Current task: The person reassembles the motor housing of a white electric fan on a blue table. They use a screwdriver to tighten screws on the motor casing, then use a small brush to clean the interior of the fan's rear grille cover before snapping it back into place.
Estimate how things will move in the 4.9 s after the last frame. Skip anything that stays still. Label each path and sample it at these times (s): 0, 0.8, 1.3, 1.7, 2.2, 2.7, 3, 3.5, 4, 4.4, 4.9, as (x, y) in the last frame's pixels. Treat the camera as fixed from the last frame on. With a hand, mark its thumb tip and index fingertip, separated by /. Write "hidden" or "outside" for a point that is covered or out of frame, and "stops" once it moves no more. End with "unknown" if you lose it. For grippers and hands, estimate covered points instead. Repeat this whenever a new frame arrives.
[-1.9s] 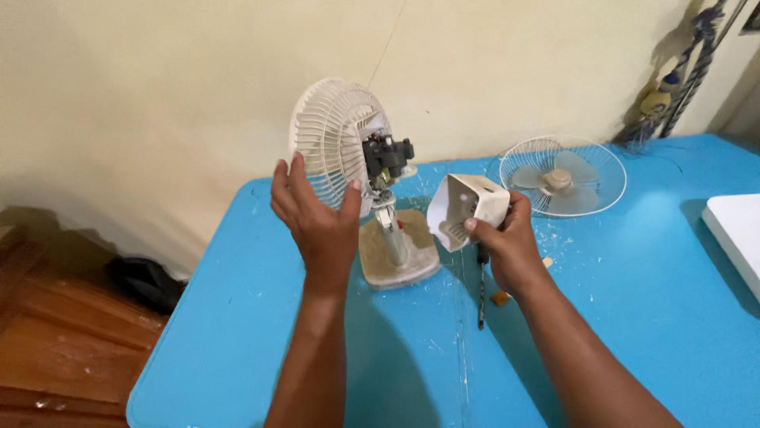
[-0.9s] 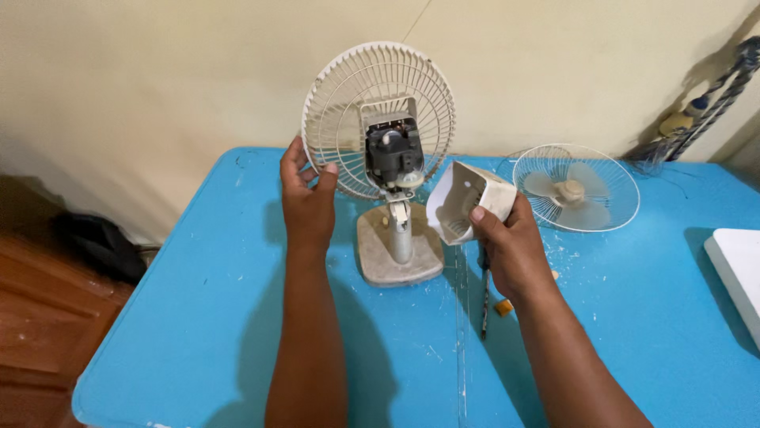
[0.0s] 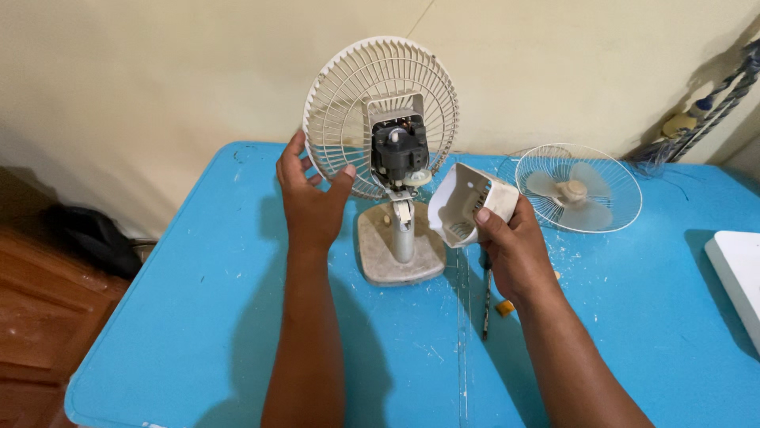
white desk fan: (389, 150) (377, 150) (373, 150) (374, 152) (372, 151) (371, 152) (376, 152) (387, 151) (395, 152) stops
white vented motor cover: (471, 204) (466, 150) (432, 159) (420, 156) (408, 157) (406, 156) (404, 159) (395, 161) stops
left hand: (349, 174)/(301, 133) (337, 166)/(296, 132) (333, 163)/(293, 128) (333, 162)/(290, 130) (336, 164)/(288, 123) (342, 168)/(291, 126) (357, 175)/(299, 131) (374, 188)/(316, 129) (368, 178)/(326, 128) (383, 187)/(329, 129) (369, 190)/(318, 128)
right hand: (480, 211)/(489, 189) (424, 168)/(497, 136) (429, 184)/(489, 118) (400, 186)/(476, 130) (397, 204)/(467, 127) (394, 203)/(454, 140) (427, 197)/(451, 147) (422, 200)/(487, 132) (417, 201)/(473, 133) (417, 197)/(474, 134) (426, 205)/(477, 141)

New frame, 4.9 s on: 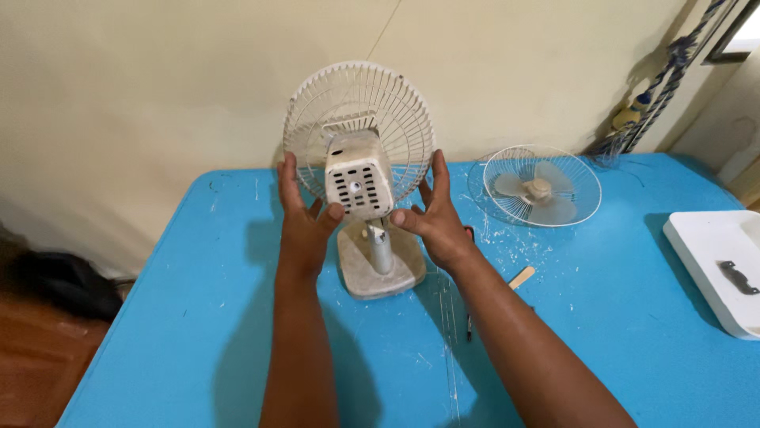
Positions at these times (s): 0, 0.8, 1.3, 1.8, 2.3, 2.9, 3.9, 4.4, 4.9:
white desk fan: (363, 169) (356, 169) (347, 172) (347, 168) (345, 167) (354, 189) (352, 168) (348, 173) (343, 174)
white vented motor cover: (357, 177) (367, 175) (374, 174) (379, 168) (378, 169) (379, 180) (379, 167) stops
left hand: (340, 207)/(287, 152) (352, 207)/(273, 155) (366, 210)/(267, 161) (357, 198)/(269, 159) (373, 203)/(272, 163) (368, 215)/(307, 168) (376, 201)/(303, 150) (383, 205)/(305, 155) (384, 203)/(334, 157)
right hand: (395, 216)/(439, 152) (403, 204)/(431, 151) (408, 188)/(401, 161) (417, 179)/(408, 160) (411, 181)/(405, 157) (406, 188)/(400, 171) (531, 310)/(535, 305) (525, 301)/(533, 294) (453, 204)/(451, 197)

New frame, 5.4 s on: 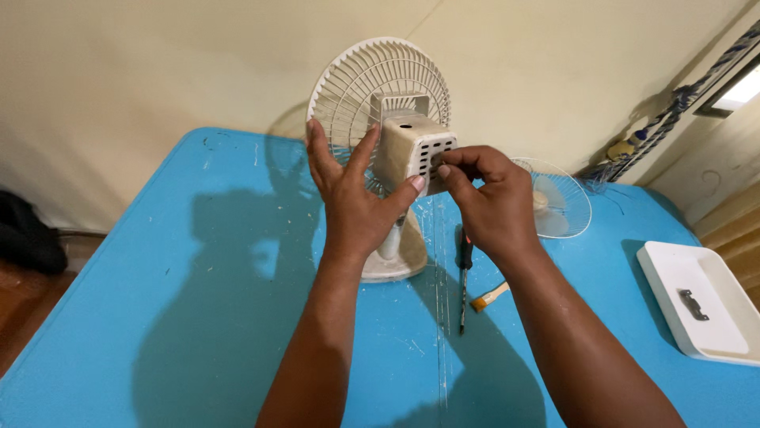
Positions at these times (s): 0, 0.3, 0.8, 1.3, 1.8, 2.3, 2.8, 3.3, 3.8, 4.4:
right hand: (443, 170)/(445, 161) (437, 169)/(441, 161) (438, 173)/(440, 164) (438, 166)/(444, 162) (434, 168)/(439, 163) (435, 166)/(439, 161) (437, 168)/(440, 159) (441, 167)/(448, 164) (462, 252)/(473, 251) (465, 263)/(473, 268)

